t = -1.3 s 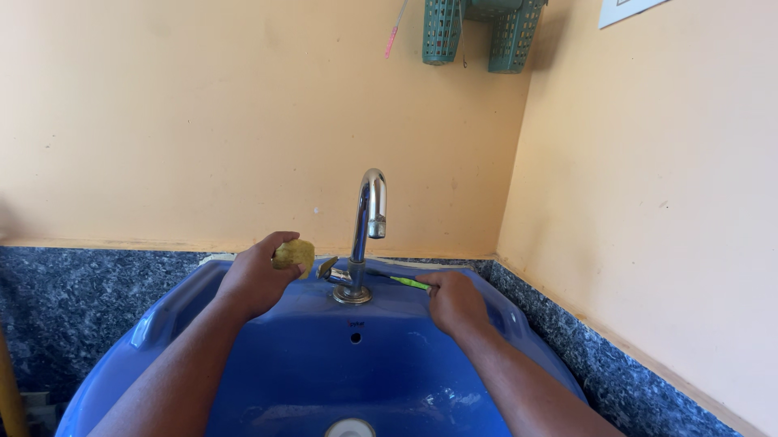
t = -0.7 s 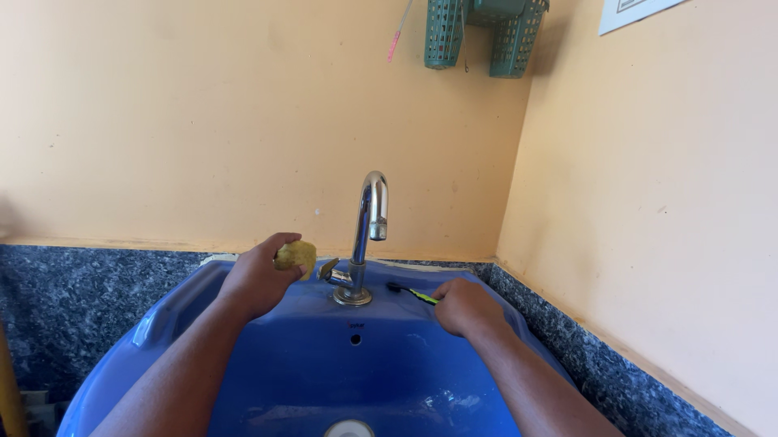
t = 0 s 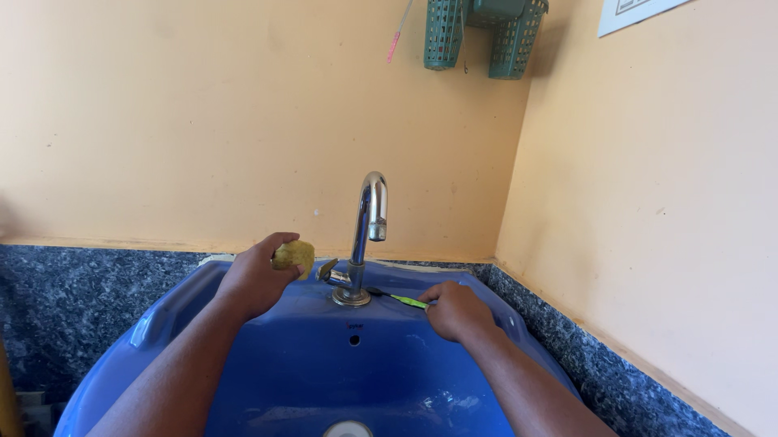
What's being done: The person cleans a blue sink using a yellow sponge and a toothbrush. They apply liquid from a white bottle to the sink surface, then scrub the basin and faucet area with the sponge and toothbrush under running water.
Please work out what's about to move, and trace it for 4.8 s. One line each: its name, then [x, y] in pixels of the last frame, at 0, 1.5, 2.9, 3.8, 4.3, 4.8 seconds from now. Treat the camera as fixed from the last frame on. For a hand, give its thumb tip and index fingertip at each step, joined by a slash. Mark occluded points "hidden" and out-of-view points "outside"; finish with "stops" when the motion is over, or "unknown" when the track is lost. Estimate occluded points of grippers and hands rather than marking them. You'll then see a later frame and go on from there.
green and black toothbrush: [407, 300] [385, 305] [397, 301] [398, 303] [398, 308] [386, 300]
right hand: [435, 310]/[424, 303] [397, 322]/[389, 305] [417, 312]/[399, 296] [412, 319]/[396, 299] [419, 326]/[400, 306] [417, 311]/[392, 298]

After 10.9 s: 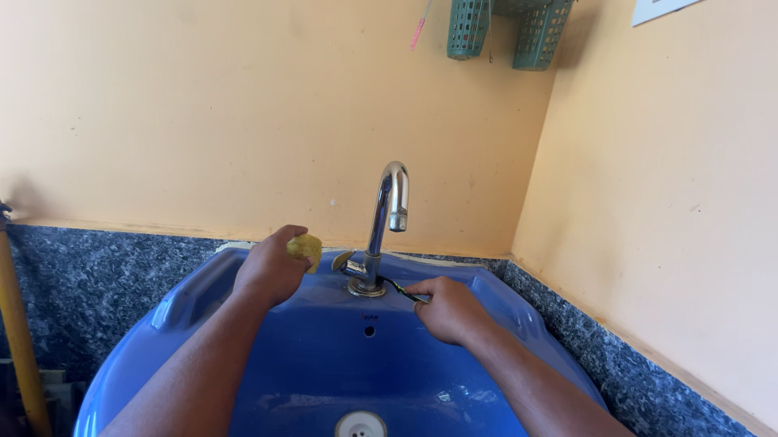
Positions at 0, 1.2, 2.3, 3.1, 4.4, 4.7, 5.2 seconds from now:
yellow sponge: [306, 250] [308, 250] [293, 248] [271, 234] [333, 232] [332, 229] [339, 229]
green and black toothbrush: [407, 294] [387, 301] [376, 293] [379, 296] [428, 307] [444, 334] [443, 321]
left hand: [310, 262]/[300, 230] [312, 262]/[303, 231] [284, 259]/[291, 231] [265, 238]/[255, 213] [353, 248]/[343, 248] [350, 247]/[342, 244] [350, 253]/[347, 240]
right hand: [417, 308]/[407, 293] [402, 313]/[389, 298] [404, 313]/[383, 294] [398, 309]/[388, 297] [446, 304]/[429, 316] [460, 321]/[455, 342] [459, 312]/[452, 331]

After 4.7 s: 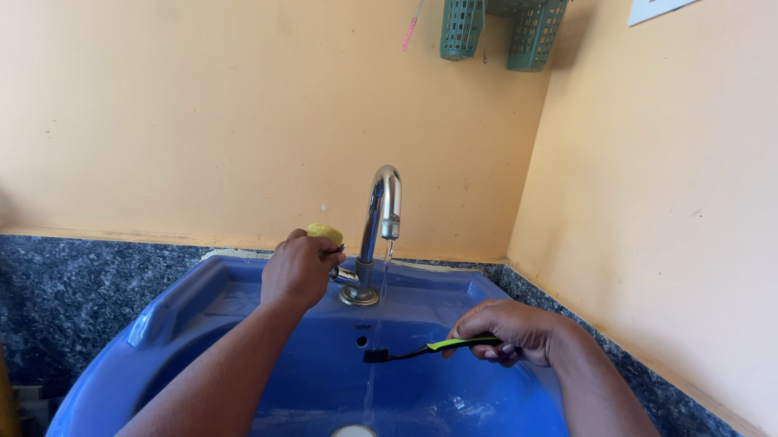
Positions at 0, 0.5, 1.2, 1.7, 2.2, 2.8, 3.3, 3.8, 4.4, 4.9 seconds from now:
yellow sponge: [323, 235] [330, 236] [255, 226] [261, 222] [268, 224] stops
green and black toothbrush: [440, 346] [439, 332] [400, 302] [400, 310] [401, 319] [369, 314] [385, 310] [381, 312] [379, 308] [407, 312]
left hand: [342, 254]/[334, 251] [342, 261]/[339, 247] [283, 239]/[269, 230] [286, 237]/[275, 227] [295, 240]/[283, 231] stops
right hand: [457, 332]/[452, 354] [456, 323]/[448, 342] [419, 318]/[408, 304] [420, 330]/[409, 314] [426, 338]/[412, 315] [391, 334]/[375, 310] [416, 330]/[400, 311] [409, 330]/[391, 313] [401, 327]/[389, 310] [430, 332]/[417, 319]

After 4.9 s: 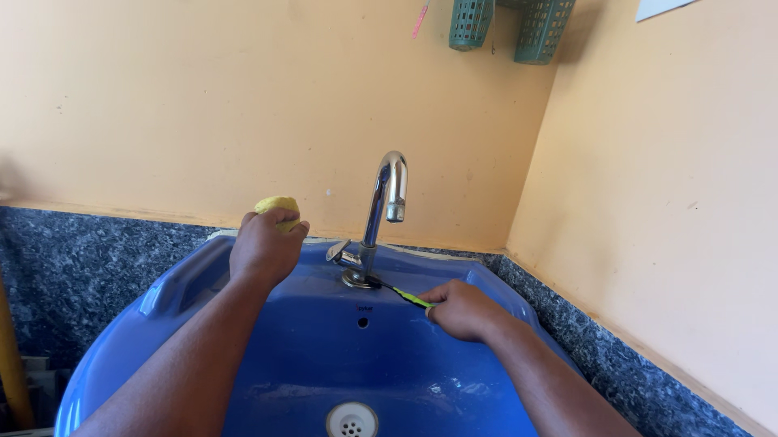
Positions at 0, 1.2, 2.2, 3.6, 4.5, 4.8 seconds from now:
green and black toothbrush: [408, 297] [402, 293] [390, 289] [403, 293] stops
left hand: [305, 225]/[291, 217] [303, 228]/[291, 219] [305, 228]/[294, 220] [305, 235]/[294, 223] [307, 240]/[296, 226] [304, 245]/[296, 228]
right hand: [431, 317]/[418, 305] [409, 312]/[403, 281] [409, 308]/[395, 291] [416, 304]/[406, 292] stops

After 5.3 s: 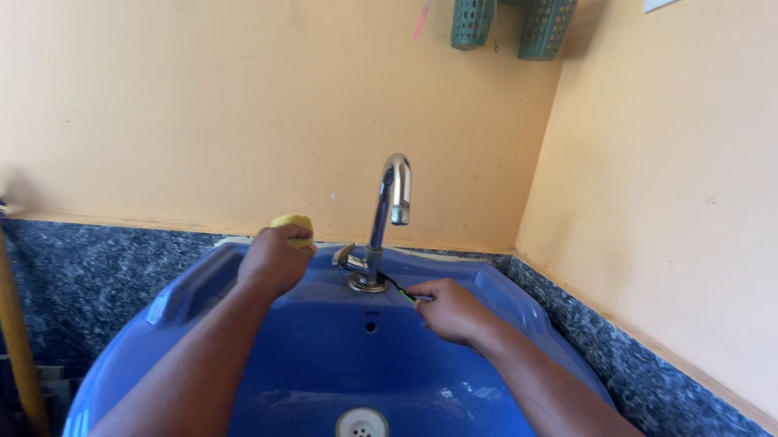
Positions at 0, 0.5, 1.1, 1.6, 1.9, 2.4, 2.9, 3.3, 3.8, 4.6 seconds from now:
yellow sponge: [293, 228] [290, 228] [292, 228] [292, 227] [292, 229] [294, 228] [311, 231] [325, 231] [328, 229] [287, 213]
green and black toothbrush: [407, 294] [400, 292] [398, 273] [394, 291] [394, 293] [399, 283] [402, 296] [428, 336] [437, 329] [412, 285]
left hand: [315, 249]/[306, 234] [311, 248]/[303, 233] [314, 249]/[304, 233] [313, 249]/[305, 233] [313, 248]/[305, 233] [316, 248]/[306, 233] [344, 256]/[321, 238] [349, 256]/[331, 252] [341, 253]/[337, 238] [314, 229]/[300, 219]
right hand: [417, 304]/[408, 292] [417, 305]/[403, 293] [410, 287]/[399, 277] [407, 296]/[394, 292] [404, 295]/[392, 292] [411, 297]/[397, 285] [417, 304]/[404, 299] [459, 329]/[448, 339] [467, 322]/[455, 331] [437, 297]/[436, 306]

